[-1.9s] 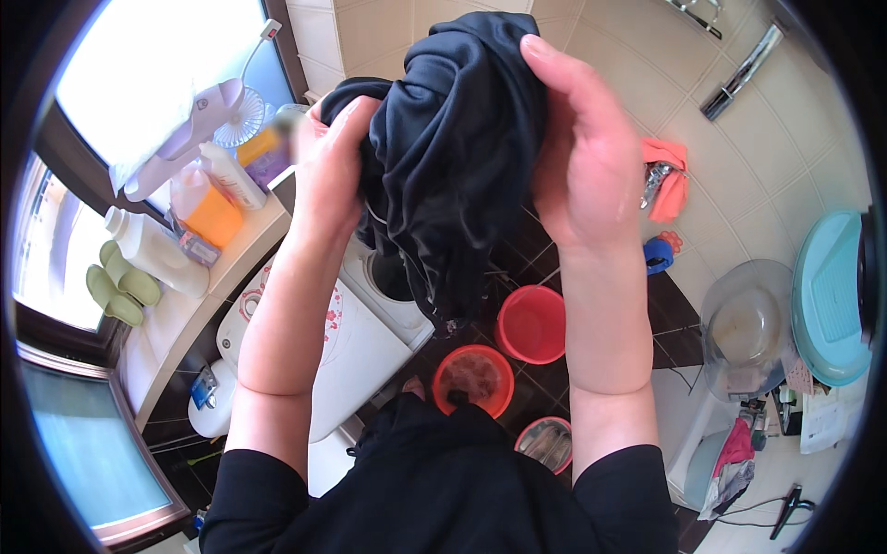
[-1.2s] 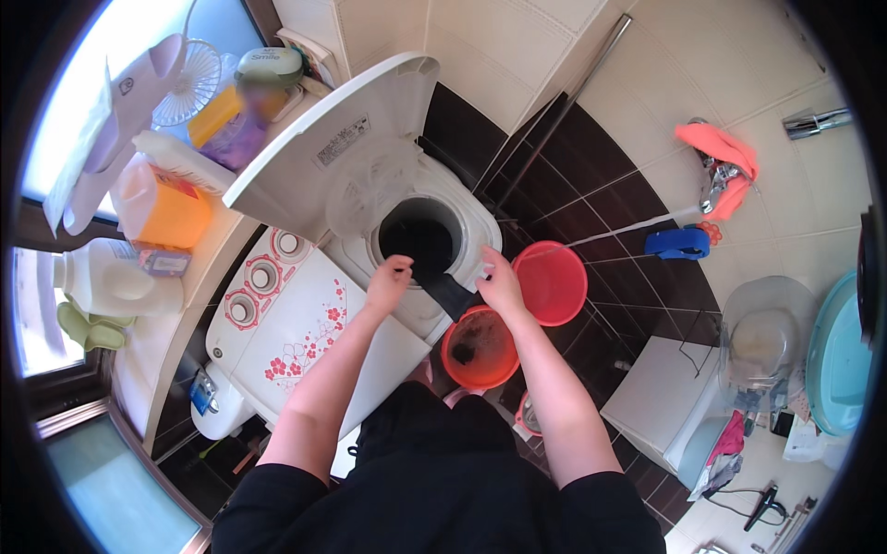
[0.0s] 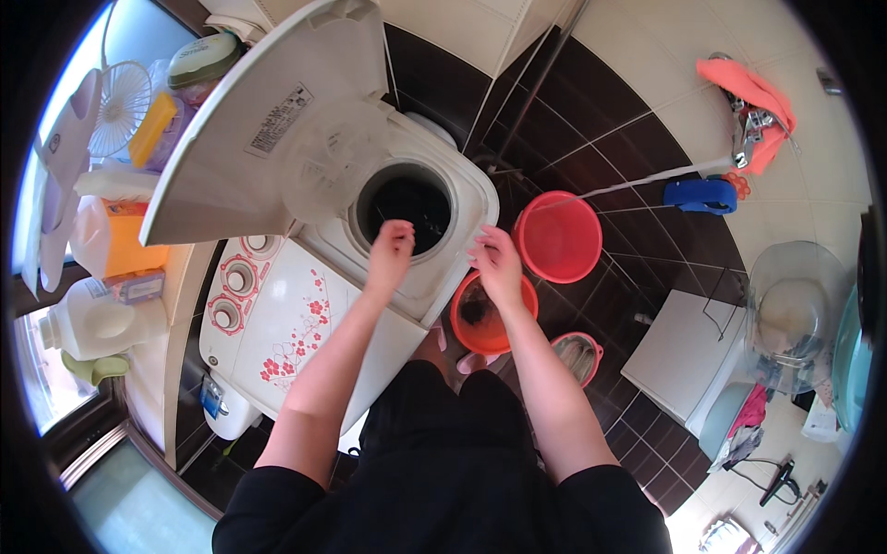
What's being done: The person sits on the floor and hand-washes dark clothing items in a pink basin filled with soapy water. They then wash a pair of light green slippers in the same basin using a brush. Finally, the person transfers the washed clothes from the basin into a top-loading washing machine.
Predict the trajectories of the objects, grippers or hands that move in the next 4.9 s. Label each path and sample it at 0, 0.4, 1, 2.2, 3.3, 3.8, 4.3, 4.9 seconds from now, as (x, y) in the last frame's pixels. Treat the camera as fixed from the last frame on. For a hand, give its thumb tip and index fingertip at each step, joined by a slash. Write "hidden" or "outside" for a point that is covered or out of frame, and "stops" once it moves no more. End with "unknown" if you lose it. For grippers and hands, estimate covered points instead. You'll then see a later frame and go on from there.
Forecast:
wet black garment: (475, 307) (475, 307) (479, 303) (506, 319) (488, 308) (488, 306) (492, 326) (536, 358)
orange plastic bucket: (493, 313) (493, 313) (493, 313) (493, 313) (493, 313) (489, 312) (491, 323) (535, 350)
left hand: (410, 236)/(409, 228) (492, 337)/(492, 324) (468, 316)/(467, 303) (464, 327)/(460, 322) (468, 328)/(462, 318) (452, 313)/(443, 300) (444, 328)/(436, 321) (461, 362)/(452, 355)
right hand: (478, 247)/(483, 228) (509, 338)/(516, 326) (486, 308)/(492, 305) (536, 351)/(542, 344) (497, 329)/(508, 315) (506, 350)/(509, 349) (524, 354)/(525, 351) (589, 392)/(592, 379)

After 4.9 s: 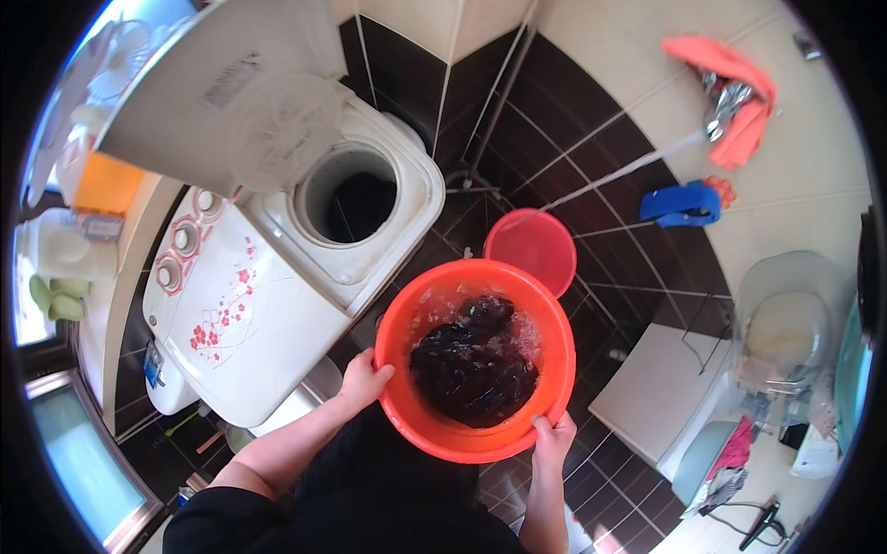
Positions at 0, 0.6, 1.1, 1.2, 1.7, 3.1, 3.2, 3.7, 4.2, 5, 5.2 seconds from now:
wet black garment: (473, 367) (464, 310) (439, 275) (430, 272) (407, 238) (350, 202) stops
orange plastic bucket: (475, 360) (448, 299) (435, 283) (436, 283) (435, 279) (425, 225) (428, 209) (467, 196) (529, 319) (456, 331) (454, 325)
left hand: (391, 365)/(384, 357) (348, 277)/(351, 301) (348, 269)/(356, 299) (349, 270)/(358, 299) (353, 270)/(364, 296) (361, 267)/(384, 275) (367, 269)/(388, 272) (390, 273)/(417, 276) (426, 315)/(433, 326) (413, 337)/(406, 326) (414, 336)/(409, 323)
right hand: (537, 415)/(542, 400) (538, 352)/(533, 352) (500, 297)/(491, 297) (496, 290)/(487, 292) (471, 249)/(462, 255) (326, 113)/(344, 135) (297, 112)/(316, 132) (275, 130)/(296, 146) (588, 377)/(599, 367) (477, 369)/(483, 368) (477, 367)/(484, 364)

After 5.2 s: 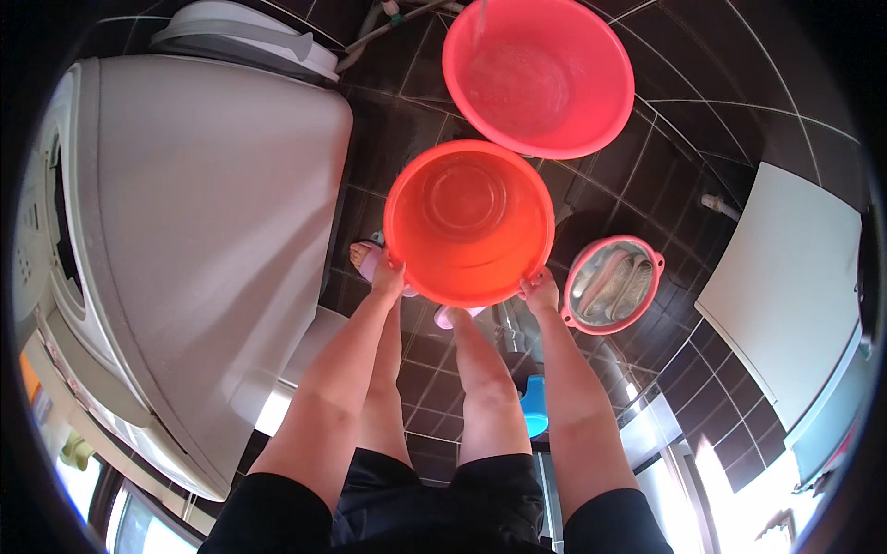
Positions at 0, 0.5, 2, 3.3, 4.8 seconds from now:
left hand: (411, 260)/(400, 242) (293, 346)/(272, 301) (106, 380)/(86, 364) (90, 377)/(63, 362) (393, 537)/outside
right hand: (523, 278)/(533, 269) (402, 276)/(402, 257) (126, 372)/(138, 358) (128, 381)/(102, 354) (466, 551)/(483, 542)

